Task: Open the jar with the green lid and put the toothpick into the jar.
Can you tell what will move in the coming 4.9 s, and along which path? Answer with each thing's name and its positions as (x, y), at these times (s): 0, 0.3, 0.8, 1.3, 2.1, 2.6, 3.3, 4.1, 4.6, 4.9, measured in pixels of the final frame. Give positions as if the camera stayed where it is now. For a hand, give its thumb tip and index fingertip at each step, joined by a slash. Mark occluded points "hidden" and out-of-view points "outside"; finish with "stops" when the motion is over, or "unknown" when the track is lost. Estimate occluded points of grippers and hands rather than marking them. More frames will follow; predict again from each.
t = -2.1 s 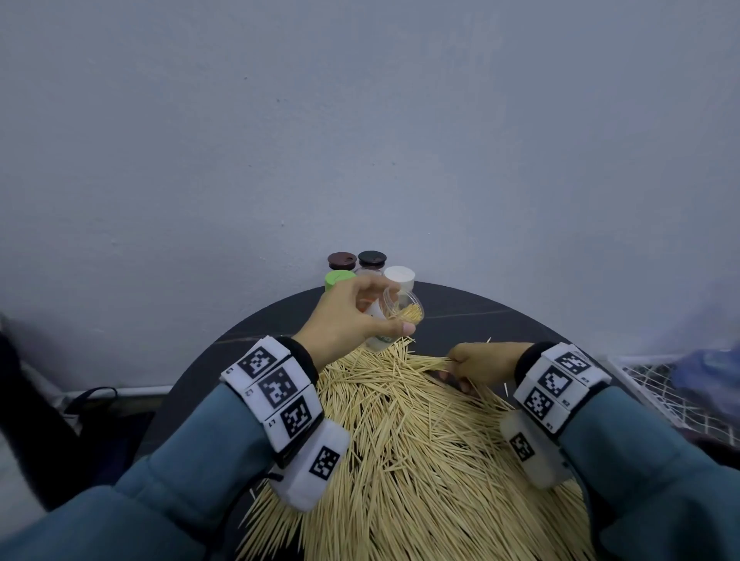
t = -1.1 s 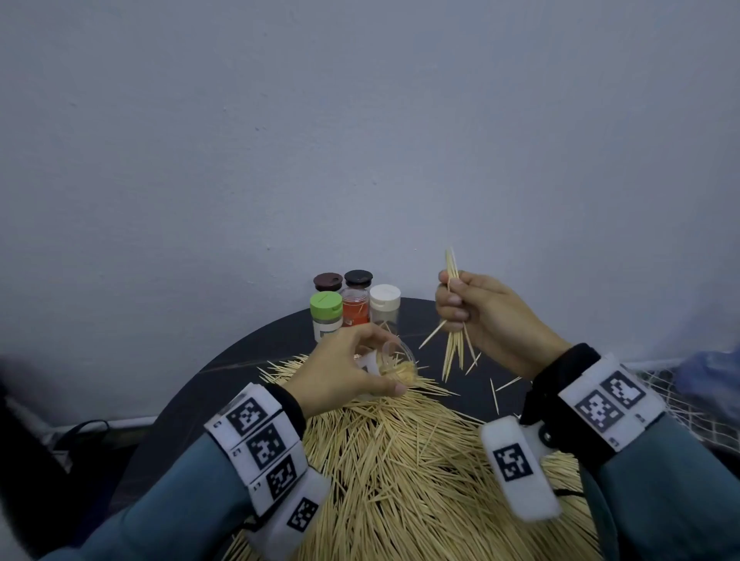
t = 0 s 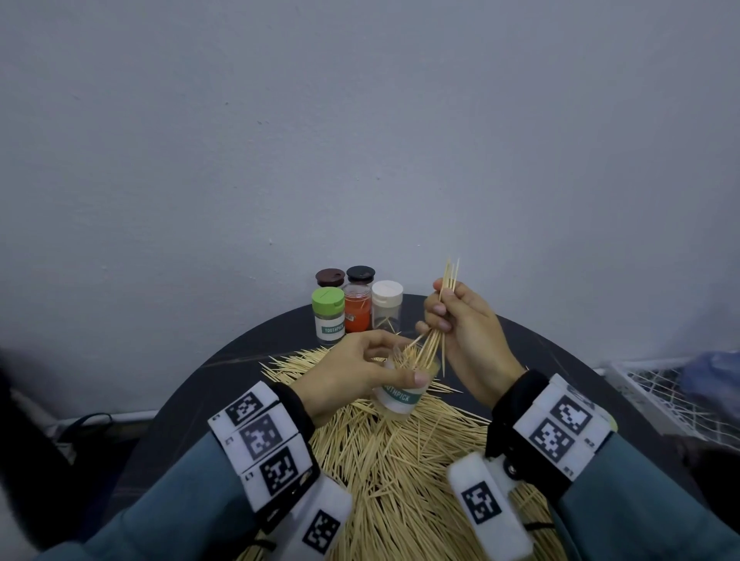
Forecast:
clear plastic toothpick jar: (405, 384) (411, 395) (399, 366) (399, 367) (384, 349) (379, 354) (384, 356) (370, 346) (370, 352) (371, 354)
bunch of toothpicks: (441, 318) (438, 324) (416, 321) (413, 339) hidden hidden hidden hidden hidden hidden
bunch of toothpicks: hidden hidden hidden hidden hidden hidden hidden (440, 372) (452, 379) (455, 327)
left hand: (426, 378)/(420, 343) (434, 388)/(427, 352) (419, 350)/(414, 323) (420, 359)/(414, 322) (403, 343)/(397, 311) (396, 350)/(389, 318) (404, 352)/(396, 318) (388, 339)/(380, 310) (389, 346)/(379, 313) (392, 351)/(381, 316)
right hand: (443, 287)/(432, 285) (439, 289)/(427, 289) (413, 307)/(388, 303) (422, 295)/(397, 320) (415, 312)/(403, 309) (416, 423)/(429, 379) (434, 390)/(440, 409) (427, 369)/(427, 388) (438, 376)/(437, 400) (439, 319)/(438, 330)

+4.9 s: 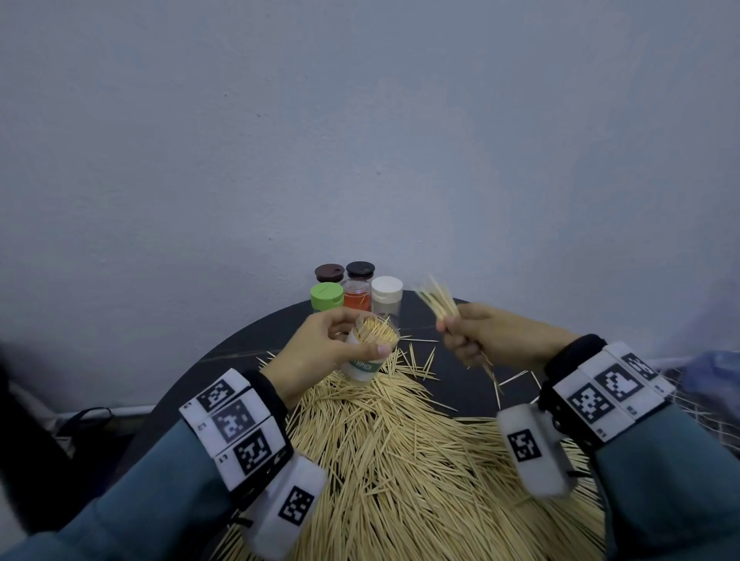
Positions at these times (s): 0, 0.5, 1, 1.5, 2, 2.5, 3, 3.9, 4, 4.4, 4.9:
clear plastic toothpick jar: (369, 350) (396, 380) (383, 356) (384, 355) (379, 356) (356, 327) (356, 330) (360, 333) (360, 333) (353, 321) (350, 316)
bunch of toothpicks: (454, 324) (437, 289) (405, 317) (396, 329) hidden hidden hidden hidden hidden hidden hidden
left hand: (390, 347)/(380, 312) (418, 370)/(410, 335) (404, 351)/(397, 313) (403, 352)/(398, 316) (407, 360)/(392, 315) (395, 357)/(371, 298) (389, 358)/(373, 301) (390, 365)/(376, 307) (392, 363)/(376, 308) (383, 345)/(360, 297) (379, 336)/(356, 288)
right hand: (439, 315)/(438, 326) (430, 276)/(409, 289) (385, 317)/(370, 311) (396, 306)/(375, 327) (388, 318)/(368, 306) (377, 332)/(384, 316) (374, 338)/(378, 333) (376, 331)/(378, 330) (378, 328)/(381, 326) (399, 366)/(401, 342) (374, 400)/(393, 366)

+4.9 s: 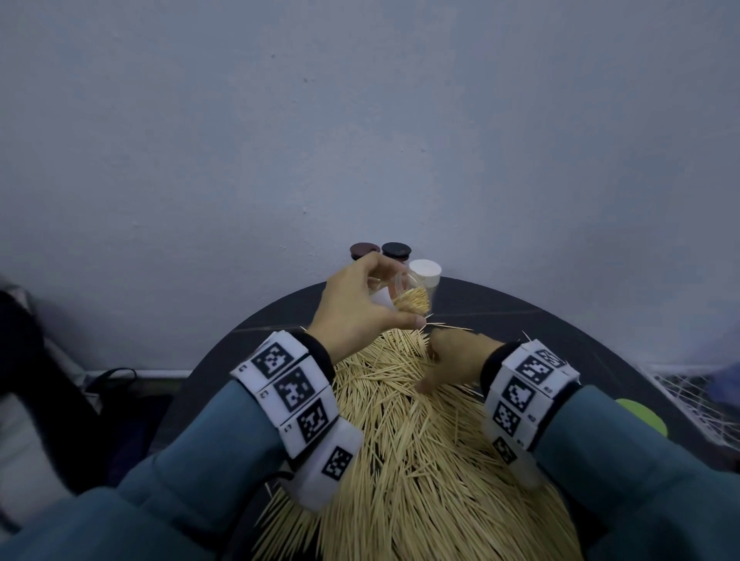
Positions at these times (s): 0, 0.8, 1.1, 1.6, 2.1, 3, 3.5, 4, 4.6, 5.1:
clear plastic toothpick jar: (400, 297) (405, 295) (404, 296) (406, 302) (417, 317) (428, 324) (430, 326) (432, 326) (427, 317) (425, 319)
bunch of toothpicks: hidden hidden hidden (461, 361) (477, 312) (457, 288) (454, 301) (456, 304) hidden hidden
left hand: (430, 320)/(408, 269) (436, 318)/(411, 267) (435, 320)/(412, 270) (436, 324)/(415, 274) (446, 316)/(424, 281) (460, 325)/(449, 281) (459, 327)/(446, 290) (458, 326)/(446, 288) (451, 324)/(441, 281) (444, 345)/(441, 290)
right hand: (410, 384)/(428, 352) (429, 359)/(437, 356) (448, 361)/(447, 378) (454, 356)/(448, 373) (463, 299)/(463, 302) (441, 285)/(424, 277) (470, 268)/(438, 280) (477, 265)/(459, 285) (447, 285)/(440, 277) (438, 294)/(432, 267)

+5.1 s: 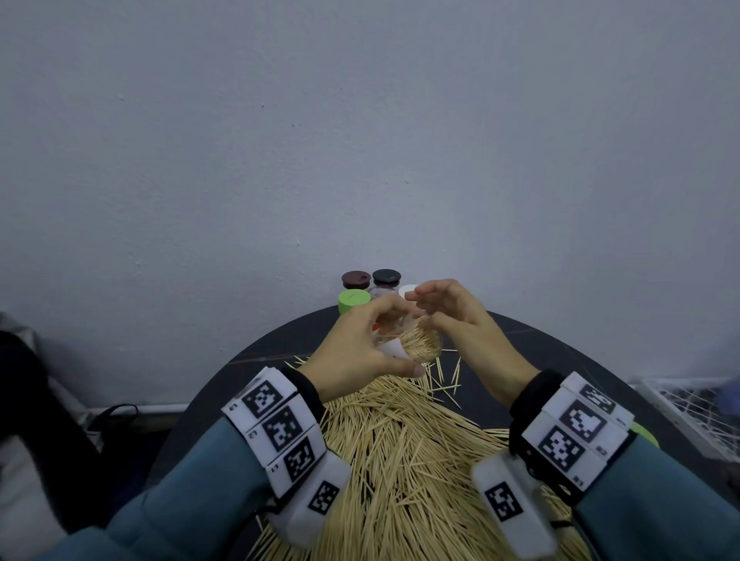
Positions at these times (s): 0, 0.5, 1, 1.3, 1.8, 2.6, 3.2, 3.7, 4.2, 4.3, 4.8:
clear plastic toothpick jar: (408, 344) (367, 316) (359, 308) (362, 311) (367, 320) (388, 338) (418, 368) (416, 362) (418, 375) (418, 377) (400, 353)
bunch of toothpicks: hidden hidden hidden hidden hidden (444, 339) (456, 310) (439, 331) (442, 352) (442, 354) (421, 328)
left hand: (427, 369)/(422, 315) (382, 342)/(374, 294) (374, 331)/(363, 286) (376, 332)/(368, 287) (382, 336)/(372, 288) (404, 359)/(399, 312) (447, 371)/(434, 317) (448, 374)/(434, 323) (444, 389)/(437, 339) (445, 390)/(439, 339) (423, 354)/(415, 317)
right hand: (420, 319)/(411, 294) (407, 344)/(407, 337) (395, 384)/(387, 337) (395, 374)/(399, 351) (414, 377)/(409, 364) (434, 330)/(428, 330) (451, 298)/(439, 298) (437, 309)/(410, 322) (450, 300)/(417, 316) (447, 305)/(417, 324) (420, 333)/(413, 289)

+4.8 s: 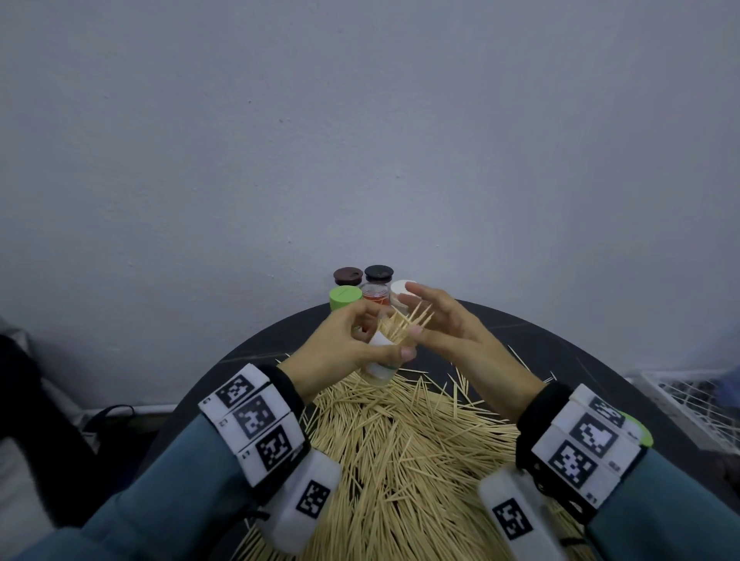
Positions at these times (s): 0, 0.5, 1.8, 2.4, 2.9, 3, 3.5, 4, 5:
clear plastic toothpick jar: (387, 348) (382, 344) (377, 339) (387, 337) (390, 337) (390, 338) (391, 337) (390, 340) (396, 363)
bunch of toothpicks: hidden hidden hidden hidden hidden hidden hidden (444, 397) (476, 302)
left hand: (411, 349)/(402, 311) (405, 352)/(389, 310) (400, 341)/(384, 306) (406, 346)/(390, 303) (409, 345)/(394, 300) (409, 344)/(394, 300) (412, 347)/(395, 301) (412, 348)/(397, 302) (418, 380)/(410, 331)
right hand: (407, 327)/(400, 283) (419, 322)/(423, 301) (399, 332)/(382, 290) (429, 426)/(434, 381) (419, 413)/(433, 390) (419, 413)/(431, 389) (412, 402)/(419, 399) (418, 378)/(415, 399) (475, 268)/(473, 264)

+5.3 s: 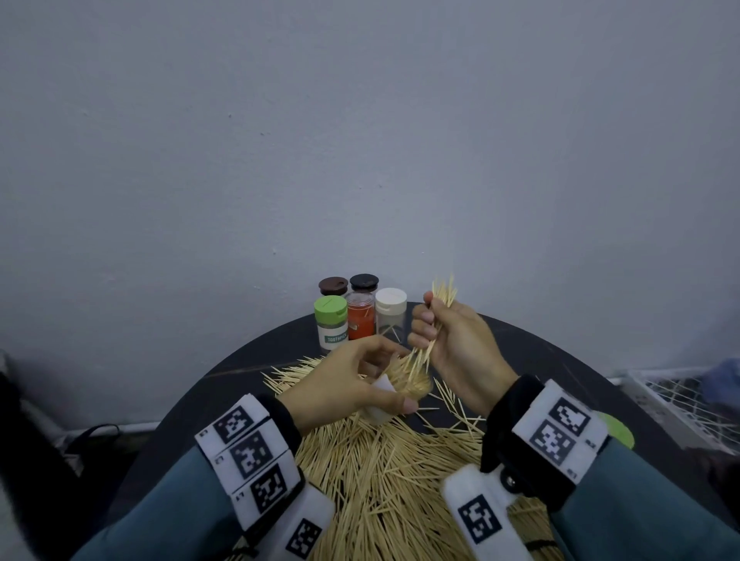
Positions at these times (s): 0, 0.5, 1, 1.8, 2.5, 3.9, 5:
clear plastic toothpick jar: (395, 390) (396, 383) (389, 381) (386, 380) (388, 374) (372, 347) (372, 347)
bunch of toothpicks: (432, 329) (420, 321) (405, 330) (403, 339) (399, 340) hidden hidden
left hand: (421, 404)/(414, 353) (413, 375)/(412, 340) (411, 375)/(407, 331) (407, 377)/(405, 341) (406, 364)/(405, 339) (387, 338)/(387, 316) (398, 362)/(387, 315)
right hand: (430, 296)/(423, 296) (415, 298)/(399, 299) (397, 318)/(373, 319) (398, 315)/(370, 328) (410, 301)/(380, 317) (400, 312)/(383, 297) (387, 325)/(386, 317)

